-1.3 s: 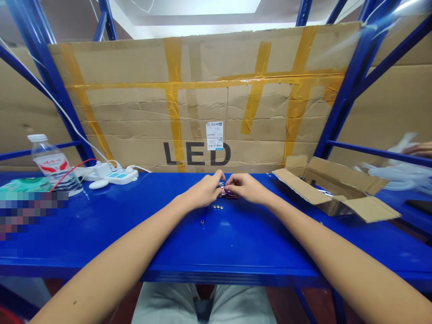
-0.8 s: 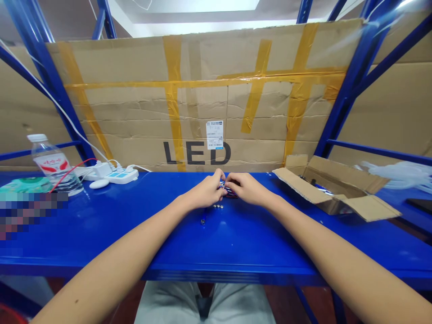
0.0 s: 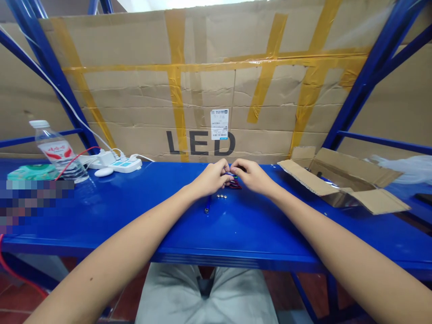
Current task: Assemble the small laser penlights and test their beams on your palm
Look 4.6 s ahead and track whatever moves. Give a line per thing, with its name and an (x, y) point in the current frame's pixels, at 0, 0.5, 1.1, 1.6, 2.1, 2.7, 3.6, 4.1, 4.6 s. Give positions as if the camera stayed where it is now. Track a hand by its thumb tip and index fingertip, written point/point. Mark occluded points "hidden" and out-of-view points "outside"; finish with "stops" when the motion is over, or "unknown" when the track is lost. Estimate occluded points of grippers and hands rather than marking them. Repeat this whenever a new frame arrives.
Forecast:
blue carabiner clip: (230, 173) (230, 170) (230, 166) (230, 166) (233, 170) (243, 195) stops
left hand: (232, 178)/(229, 173) (230, 175)/(231, 172) (229, 165)/(228, 165) (227, 163)/(226, 163) (234, 169)/(227, 168) (208, 186)/(212, 186) (213, 198)/(213, 196) stops
right hand: (232, 169)/(232, 173) (227, 171)/(233, 173) (232, 168)/(232, 166) (231, 167)/(233, 167) (232, 175)/(231, 177) (248, 196)/(245, 197) stops

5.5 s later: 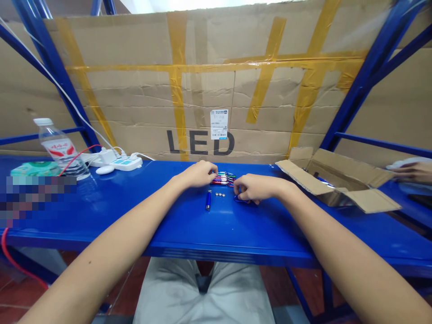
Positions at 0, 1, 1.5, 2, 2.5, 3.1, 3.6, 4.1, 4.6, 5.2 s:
red penlight barrel: (219, 184) (221, 184) (224, 181) (224, 175) (224, 176) (223, 176) (222, 181) (220, 181) (219, 182) (218, 184)
red carabiner clip: (231, 185) (231, 185) (235, 180) (232, 175) (233, 174) (232, 176) (233, 180) (232, 180) stops
left hand: (214, 176)/(216, 179) (221, 182)/(220, 183) (221, 181)/(221, 183) (228, 177)/(227, 175) (227, 177)/(227, 177) (226, 175)/(223, 177) (220, 185)/(221, 189) (220, 183)/(221, 185) (224, 188)/(219, 190) (217, 190)/(218, 192)
right hand: (242, 199)/(239, 198) (245, 192)/(243, 197) (234, 184)/(231, 185) (231, 176)/(232, 179) (229, 177)/(231, 179) (231, 175)/(231, 179) (234, 185)/(236, 186) (232, 182)/(232, 183) (229, 186)/(229, 186) (226, 188)/(225, 189)

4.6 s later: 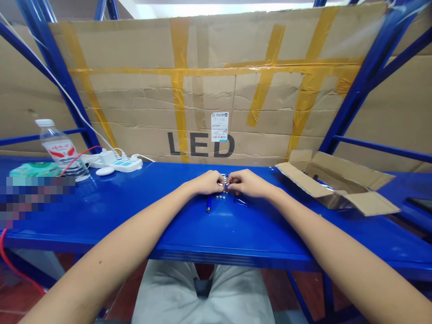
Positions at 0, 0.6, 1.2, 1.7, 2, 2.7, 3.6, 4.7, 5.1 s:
red penlight barrel: (220, 184) (218, 186) (204, 187) (193, 189) (193, 190) (193, 195) (203, 203) stops
red carabiner clip: (232, 182) (231, 183) (234, 178) (234, 180) (233, 180) (233, 181) (233, 181) (232, 179) (230, 173)
left hand: (224, 189)/(220, 192) (217, 192)/(219, 194) (198, 186)/(199, 186) (194, 186)/(196, 185) (193, 188)/(197, 186) (194, 198)/(198, 194) (203, 200)/(207, 190) (226, 181)/(223, 178) (226, 175)/(227, 174)
right hand: (230, 188)/(229, 188) (226, 190)/(226, 191) (232, 182)/(232, 183) (231, 184)/(232, 185) (232, 184)/(232, 186) (232, 185)/(232, 187) (232, 187)/(232, 189) (231, 185)/(232, 188) (229, 176)/(229, 173)

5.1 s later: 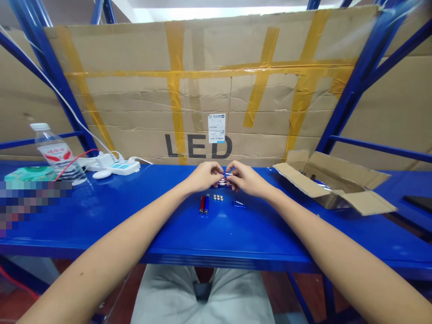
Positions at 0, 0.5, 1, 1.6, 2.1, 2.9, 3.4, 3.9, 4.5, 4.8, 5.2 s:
purple penlight barrel: (216, 184) (216, 184) (216, 184) (216, 184) (216, 184) (216, 184) (216, 184) (216, 184) (219, 187) (221, 188) (223, 180)
red carabiner clip: (227, 175) (226, 170) (230, 178) (238, 194) (240, 197) (241, 199) stops
left hand: (223, 176)/(224, 176) (220, 169)/(222, 170) (220, 170)/(221, 168) (203, 190)/(202, 187) (202, 190)/(201, 190) (201, 193)/(201, 195) (204, 194)/(201, 195) (208, 182)/(208, 184) (219, 186)/(219, 189) (220, 187)/(219, 188) (224, 177)/(227, 177)
right hand: (226, 178)/(227, 175) (227, 171)/(230, 171) (229, 179)/(226, 175) (239, 193)/(239, 192) (244, 197)/(241, 198) (239, 193)/(239, 196) (238, 193)/(238, 196) (239, 187)/(236, 190) (235, 188)/(232, 191) (235, 191)/(233, 193) (233, 183)/(233, 182)

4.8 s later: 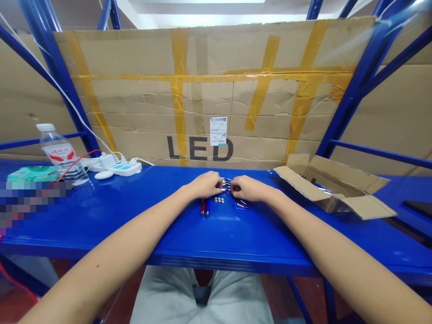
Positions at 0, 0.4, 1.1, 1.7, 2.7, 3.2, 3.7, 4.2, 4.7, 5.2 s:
purple penlight barrel: (222, 190) (225, 182) (222, 181) (220, 184) (215, 184) (217, 185) (218, 188) (218, 188) (198, 188) (189, 194)
purple carabiner clip: (234, 189) (233, 183) (231, 180) (230, 183) (229, 183) (229, 184) (228, 184) (228, 184) (231, 179) (232, 182)
left hand: (221, 189)/(220, 190) (225, 179)/(229, 179) (226, 182)/(226, 181) (220, 185)/(221, 186) (212, 188)/(216, 190) (215, 188)/(220, 191) (216, 192)/(220, 196) (216, 192)/(219, 196) (196, 190)/(196, 190) (194, 194)/(192, 191)
right hand: (236, 193)/(234, 195) (234, 185)/(234, 185) (229, 183)/(229, 185) (231, 186)/(231, 188) (228, 185)/(227, 186) (227, 186)/(226, 187) (226, 188)/(225, 189) (225, 188)/(225, 190) (229, 181)/(231, 185) (229, 185)/(232, 188)

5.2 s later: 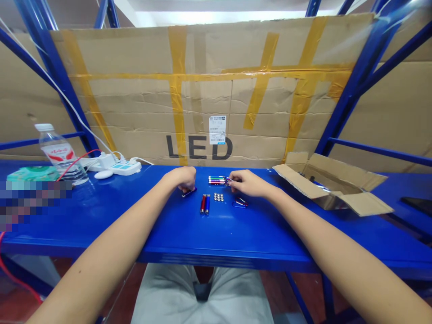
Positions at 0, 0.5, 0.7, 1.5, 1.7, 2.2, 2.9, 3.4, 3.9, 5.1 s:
purple penlight barrel: (189, 193) (195, 207) stops
purple carabiner clip: (231, 181) (230, 182) (230, 182) (228, 177) (227, 175) (227, 172) (229, 173) (232, 177) (232, 178) (241, 195)
left hand: (193, 192)/(192, 190) (200, 202)/(198, 199) (201, 203)/(199, 199) (219, 176)/(218, 173) (225, 178)/(226, 175) (222, 173)/(226, 173) (226, 174)/(230, 175) (229, 177)/(232, 178) (228, 178)/(231, 179) (196, 191)/(196, 192)
right hand: (228, 183)/(231, 187) (229, 185)/(232, 189) (229, 185)/(232, 189) (225, 179)/(229, 184) (225, 177)/(229, 177) (228, 171)/(229, 172) (228, 176)/(233, 171) (229, 176)/(234, 178) (229, 179)/(234, 178) (242, 191)/(236, 189)

